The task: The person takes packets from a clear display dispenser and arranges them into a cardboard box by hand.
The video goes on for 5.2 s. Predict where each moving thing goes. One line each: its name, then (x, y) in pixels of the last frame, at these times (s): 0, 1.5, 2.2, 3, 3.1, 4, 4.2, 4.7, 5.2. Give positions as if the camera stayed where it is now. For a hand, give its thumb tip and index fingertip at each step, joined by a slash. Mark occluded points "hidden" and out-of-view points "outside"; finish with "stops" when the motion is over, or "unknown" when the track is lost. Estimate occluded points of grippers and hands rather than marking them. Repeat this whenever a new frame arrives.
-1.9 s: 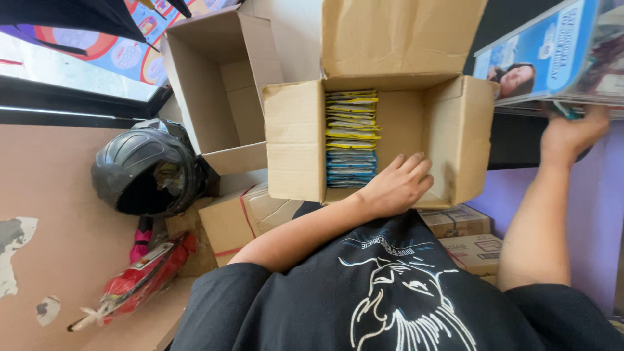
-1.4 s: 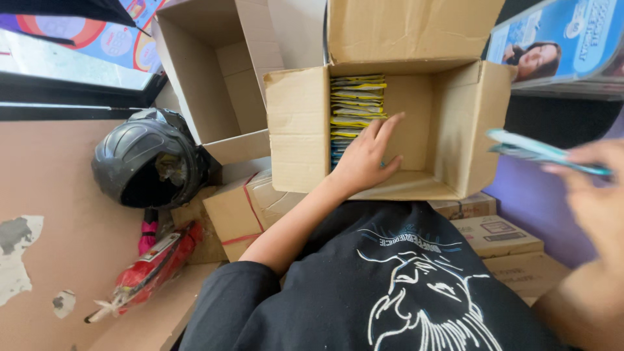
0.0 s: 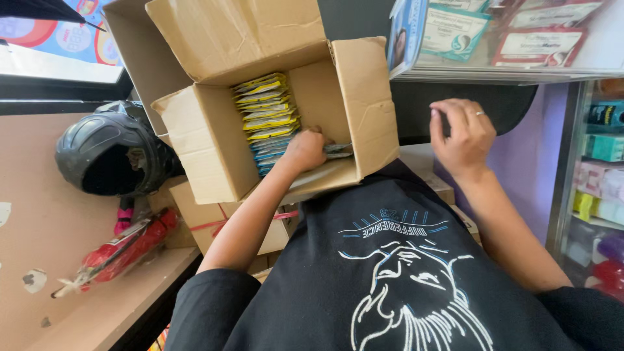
bunch of teal packets: (336, 150) (347, 156) (352, 144) (328, 145) (326, 147) (315, 150) stops
bunch of teal packets: (450, 34) (475, 38) (466, 75) (288, 125) (298, 130) (319, 129) (317, 125) (331, 118) (338, 124)
left hand: (322, 149)/(326, 141) (347, 163)/(346, 147) (340, 149)/(337, 147) (319, 161)/(319, 156) (316, 162)/(318, 155) (318, 134)/(316, 131) (321, 135)/(318, 133) (317, 126)/(317, 122) (332, 131)/(340, 118)
right hand: (436, 109)/(437, 107) (449, 62)/(518, 21) (488, 94)/(496, 83) (319, 114)/(316, 111) (328, 115)/(325, 112) (326, 122)/(328, 123) (328, 120)/(325, 111) (328, 158)/(336, 157) (332, 150)/(338, 154)

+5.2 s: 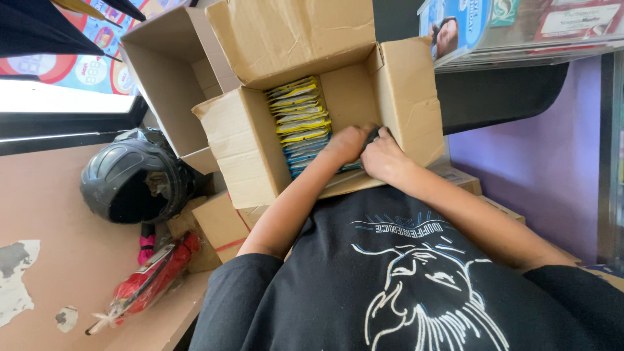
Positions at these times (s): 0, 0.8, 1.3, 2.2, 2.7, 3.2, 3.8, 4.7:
bunch of teal packets: (371, 136) (368, 158) (370, 152) hidden hidden hidden hidden hidden
bunch of teal packets: (503, 12) (503, 12) (533, 17) (320, 125) (340, 139) (355, 148) hidden hidden
bunch of red and white packets: (577, 21) (577, 21) (577, 21) (577, 21) (577, 21) (577, 21) (550, 49) (354, 167)
left hand: (362, 141)/(369, 128) (380, 166)/(364, 147) (375, 157)/(359, 140) (373, 152)/(370, 138) (349, 140)/(346, 130) (355, 167)/(339, 148) (364, 188)/(349, 167) (356, 166)/(345, 148)
right hand: (368, 161)/(374, 164) (469, 48)/(492, 24) (492, 34)/(532, 12) (369, 113)/(369, 113) (360, 132)/(364, 133) (481, 69)/(509, 45) (523, 70)/(584, 16) (366, 176)/(367, 163)

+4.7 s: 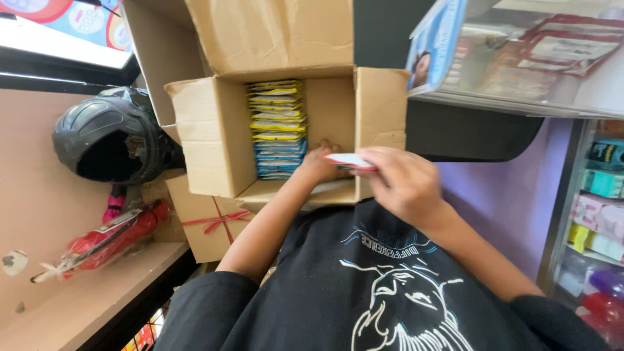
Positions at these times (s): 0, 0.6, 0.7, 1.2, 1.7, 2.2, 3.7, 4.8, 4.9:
bunch of red and white packets: (352, 162) (329, 125) (334, 128) (350, 137) (365, 150) hidden (367, 163) hidden hidden
bunch of red and white packets: (564, 52) (564, 52) (564, 52) (564, 52) (564, 52) (524, 24) (485, 111) (358, 132) (360, 132)
left hand: (351, 171)/(342, 152) (364, 175)/(357, 155) (364, 176)/(354, 157) (363, 170)/(353, 159) (357, 163)/(355, 150) (340, 186)/(331, 172) (364, 174)/(352, 160) (357, 153)/(338, 131) (365, 154)/(341, 134)
right hand: (364, 169)/(366, 155) (328, 126)/(334, 127) (332, 127)/(340, 131) (350, 127)/(352, 124) (362, 178)/(358, 159) (487, 69)/(514, 34) (498, 132)/(497, 116) (362, 146)/(349, 131) (360, 139)/(344, 129)

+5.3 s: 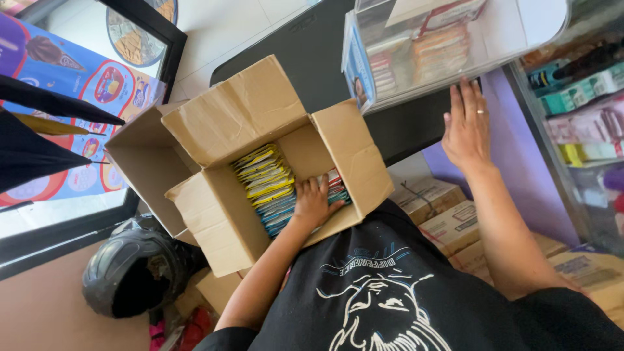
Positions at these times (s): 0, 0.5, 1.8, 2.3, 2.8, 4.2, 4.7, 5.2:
bunch of red and white packets: (333, 179) (329, 193) (329, 181) hidden hidden hidden hidden hidden
bunch of red and white packets: (450, 16) (487, 50) (453, 136) (284, 173) (284, 155) (288, 160) (290, 166) (301, 160)
left hand: (346, 200)/(322, 172) (334, 214)/(319, 181) (337, 206)/(324, 172) (327, 199)/(312, 168) (295, 181)/(289, 176) (281, 146)/(286, 141) (286, 157)/(285, 158) (309, 169)/(301, 145)
right hand: (447, 113)/(454, 86) (457, 70)/(528, 51) (464, 144)/(475, 144) (313, 172)/(309, 170) (292, 141)/(296, 144) (302, 150)/(304, 147) (303, 163)/(309, 163) (367, 130)/(367, 129)

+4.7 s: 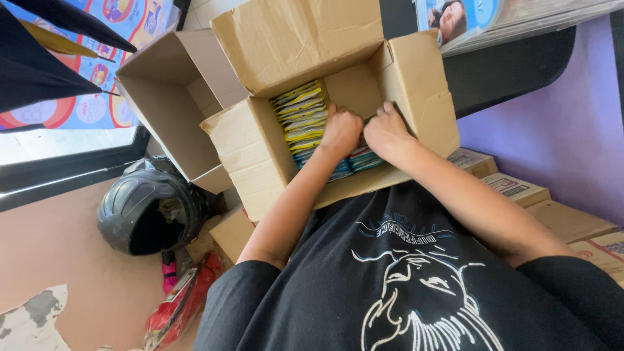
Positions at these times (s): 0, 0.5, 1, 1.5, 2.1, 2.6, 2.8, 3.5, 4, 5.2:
bunch of red and white packets: (363, 138) (381, 132) (377, 141) (380, 140) (381, 141) (380, 140) (380, 141) hidden hidden hidden
bunch of orange and white packets: hidden hidden (599, 78) (599, 78) (607, 89) (585, 102) (566, 118) (362, 132) (350, 115) (389, 127)
left hand: (354, 128)/(352, 129) (387, 143)/(377, 115) (385, 155)/(379, 132) (387, 156)/(385, 131) (388, 158)/(385, 131) (386, 157)/(385, 132) (388, 157)/(387, 132) (386, 155)/(383, 132) (386, 163)/(375, 135) (396, 140)/(378, 114)
right hand: (376, 135)/(381, 135) (485, 97)/(484, 96) (497, 106)/(507, 96) (478, 105)/(508, 74) (554, 120)/(574, 84) (573, 113)/(583, 92) (557, 116)/(563, 115) (375, 128)/(365, 112) (357, 111)/(357, 107) (536, 135)/(571, 113)

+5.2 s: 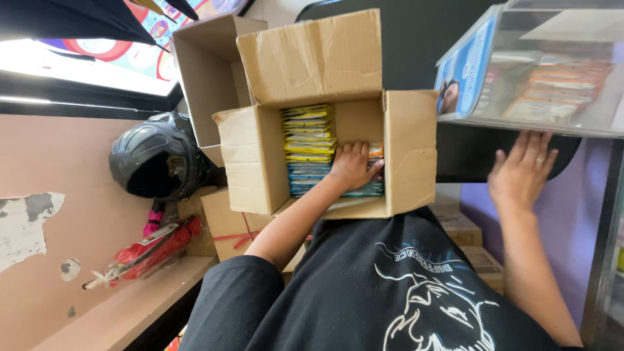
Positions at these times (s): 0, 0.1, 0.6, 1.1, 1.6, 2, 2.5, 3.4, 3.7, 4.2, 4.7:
bunch of orange and white packets: (541, 110) (541, 110) (541, 110) (548, 104) (547, 100) (508, 118) (337, 137) (339, 148) (361, 134) (349, 145) hidden
left hand: (382, 164)/(365, 143) (385, 162)/(368, 143) (381, 167)/(370, 150) (381, 170)/(372, 152) (383, 171)/(371, 152) (390, 163)/(369, 144) (374, 165)/(369, 153) (359, 190)/(346, 160) (344, 145)/(339, 126) (360, 149)/(352, 138) (360, 166)/(355, 146)
right hand: (496, 154)/(520, 135) (499, 145)/(518, 128) (521, 117)/(529, 93) (525, 122)/(531, 99) (536, 119)/(538, 102) (525, 127)/(523, 118) (344, 145)/(335, 129) (340, 150)/(343, 143) (344, 158)/(347, 134) (485, 140)/(491, 120) (517, 98)/(522, 68)

